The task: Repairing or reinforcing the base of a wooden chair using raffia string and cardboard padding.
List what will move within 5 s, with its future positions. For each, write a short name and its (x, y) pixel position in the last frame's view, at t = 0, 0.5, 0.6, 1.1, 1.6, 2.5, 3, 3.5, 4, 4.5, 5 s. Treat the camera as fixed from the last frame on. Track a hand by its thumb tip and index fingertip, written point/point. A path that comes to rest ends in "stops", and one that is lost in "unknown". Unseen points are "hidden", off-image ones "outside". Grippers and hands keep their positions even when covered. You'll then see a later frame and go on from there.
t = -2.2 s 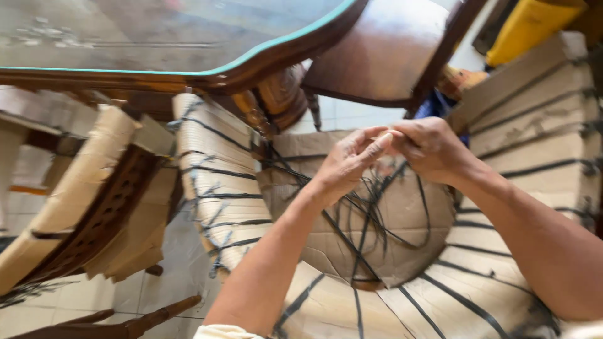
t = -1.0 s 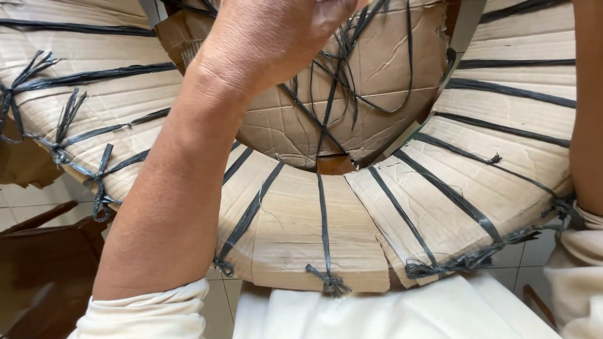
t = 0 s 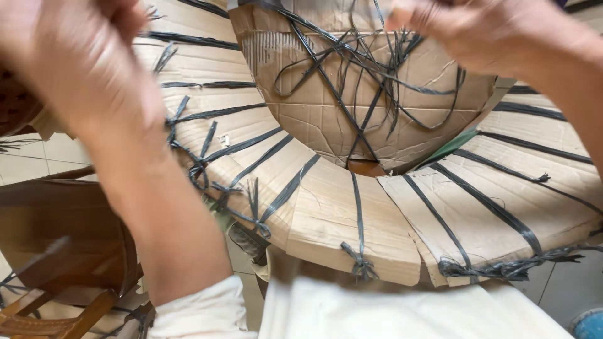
short black raffia string: (382, 19) (368, 142) (366, 139) (353, 148) (333, 162) (275, 199) (274, 199) (266, 208) (273, 187) (274, 212) (281, 215)
left hand: outside/(112, 1) (263, 184)/(267, 176) (286, 191)/(289, 184) (324, 190)/(324, 182) (304, 227)/(306, 234) (265, 209)/(275, 196) (282, 210)/(284, 200) (266, 209)/(273, 198) (276, 203)/(281, 194) (251, 193)/(267, 200) (255, 198)/(238, 180)
right hand: (399, 18)/(391, 25) (368, 128)/(370, 129) (364, 136)/(363, 134) (355, 142)/(360, 141) (341, 148)/(349, 146) (281, 199)/(290, 188) (268, 185)/(240, 172) (269, 190)/(269, 184) (269, 188)/(236, 167) (294, 210)/(269, 195) (295, 216)/(293, 206)

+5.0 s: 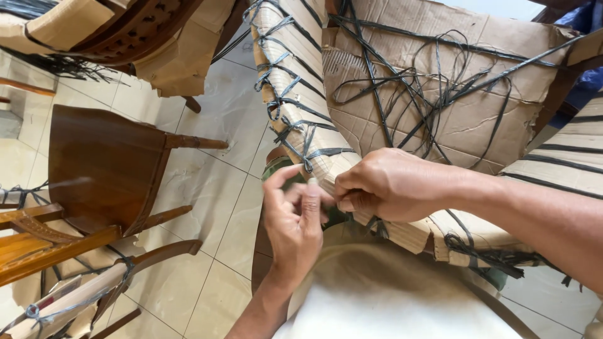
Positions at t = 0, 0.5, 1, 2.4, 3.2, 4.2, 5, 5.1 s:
short black raffia string: (334, 205) (339, 214) (343, 211) (352, 188) (356, 191) (323, 192) (326, 186) (329, 186)
left hand: (319, 184)/(305, 168) (360, 219)/(336, 214) (347, 215)/(339, 220) (340, 206)/(336, 198) (353, 206)/(353, 195) (338, 192)/(334, 189) (340, 197)/(315, 192) (340, 199)/(314, 193)
right hand: (346, 209)/(344, 202) (343, 203)/(343, 201) (348, 206)/(343, 199) (367, 163)/(375, 158) (375, 203)/(393, 196) (353, 196)/(348, 186) (350, 192)/(346, 187) (356, 198)/(350, 187)

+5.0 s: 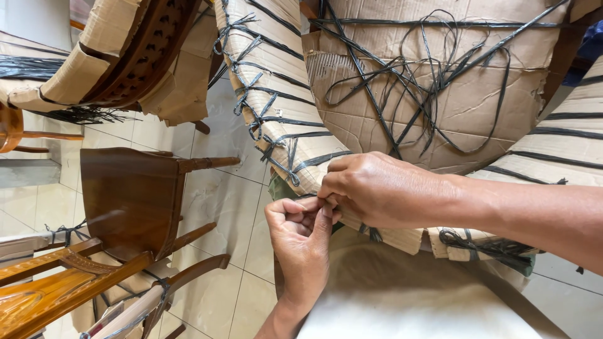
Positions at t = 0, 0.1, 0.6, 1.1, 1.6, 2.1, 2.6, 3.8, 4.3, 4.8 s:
short black raffia string: (316, 198) (319, 198) (320, 191) (325, 209) (326, 211) (325, 212) (327, 215) (335, 190) stops
long black raffia string: hidden hidden hidden hidden hidden hidden hidden (386, 70) (409, 71) (414, 72)
left hand: (327, 208)/(303, 207) (327, 210)/(302, 208) (325, 205)/(308, 202) (335, 215)/(318, 208) (333, 215)/(320, 212) (331, 217)/(320, 214) (330, 218)/(320, 218) (272, 231)/(274, 235) (275, 235)/(281, 244) (275, 239)/(277, 245)
right hand: (334, 203)/(329, 199) (341, 208)/(333, 198) (333, 196)/(331, 195) (334, 203)/(337, 207) (333, 206)/(339, 209) (333, 206)/(336, 211) (331, 207)/(335, 202) (387, 68)/(392, 67) (412, 66)/(420, 61) (431, 46)/(442, 42)

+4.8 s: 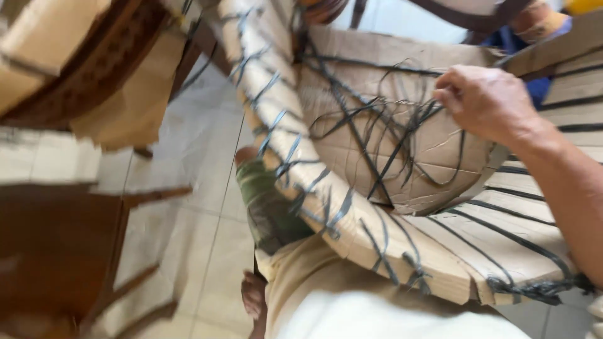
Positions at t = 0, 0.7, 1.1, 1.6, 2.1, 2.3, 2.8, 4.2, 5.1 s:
long black raffia string: (429, 105) (433, 87) (426, 87) (404, 88) (383, 102) (383, 75) (427, 21) outside (382, 12)
left hand: (251, 277)/(251, 283) (283, 289)/(277, 285) (281, 295)/(278, 291) (277, 301)/(274, 301) (252, 266)/(246, 268) (229, 228)/(221, 229) (432, 26)/(427, 0) outside outside
right hand: (449, 82)/(457, 79) (426, 93)/(430, 88) (442, 95)/(449, 92) (407, 82)/(406, 80) (388, 95)/(391, 92) (398, 68)/(392, 66) (435, 12)/outside outside (400, 20)/(398, 42)

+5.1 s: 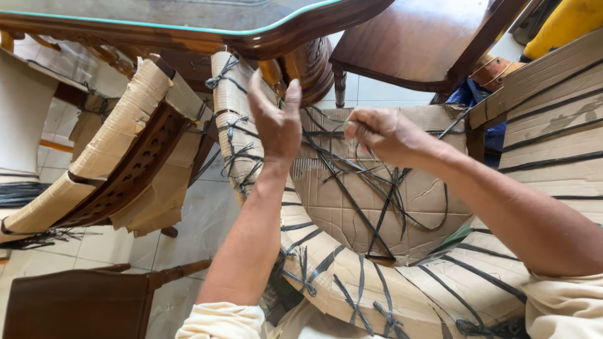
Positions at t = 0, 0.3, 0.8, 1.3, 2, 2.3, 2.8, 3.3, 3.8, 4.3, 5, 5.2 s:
long black raffia string: (334, 124) (359, 97) (393, 56) (397, 57) (350, 132) (320, 129) (330, 184) (316, 142) (300, 110) (263, 72) (266, 52) (269, 61)
left hand: (294, 83)/(259, 70) (346, 112)/(350, 123) (272, 85)/(280, 105) (270, 89)/(273, 103) (324, 133)/(321, 143) (244, 134)/(250, 138) (310, 202)/(320, 201) (238, 137)/(252, 140) (249, 84)/(260, 93) (269, 72)/(274, 72) (252, 64)/(262, 75) (254, 66)/(261, 77)
right hand: (348, 130)/(352, 141) (382, 91)/(377, 103) (564, 16)/(558, 35) (586, 25)/(579, 27) (373, 124)/(377, 127) (369, 125)/(371, 130) (324, 194)/(318, 192) (327, 148)/(327, 153) (310, 97)/(320, 109) (256, 56)/(261, 55) (285, 26)/(285, 31) (294, 36)/(292, 31)

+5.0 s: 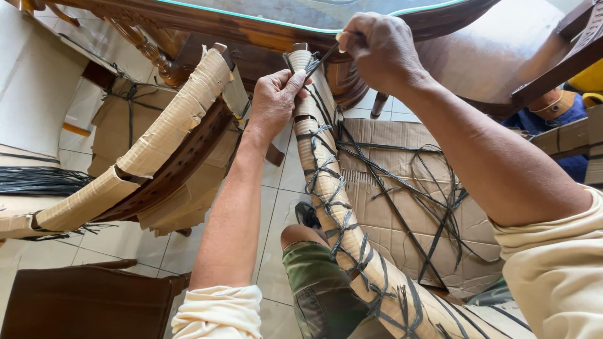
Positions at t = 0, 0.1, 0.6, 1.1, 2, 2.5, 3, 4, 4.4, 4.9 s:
long black raffia string: (320, 62) (322, 71) (306, 84) (299, 89) (302, 85) (321, 92) (295, 69) (294, 76) (296, 76) (301, 89)
left hand: (304, 73)/(311, 84) (306, 75)/(310, 86) (303, 74)/(299, 92) (295, 70)/(296, 87) (289, 98)/(282, 102) (297, 82)/(302, 89) (307, 87)/(306, 88) (300, 73)/(300, 81) (295, 72)/(294, 76) (297, 85)/(281, 72)
right hand: (346, 39)/(344, 44) (351, 49)/(349, 45) (305, 90)/(304, 63) (306, 98)/(303, 92) (316, 82)/(322, 84) (361, 77)/(362, 91) (304, 40)/(296, 50) (299, 85)/(305, 84) (300, 84)/(303, 77) (307, 83)/(301, 78)

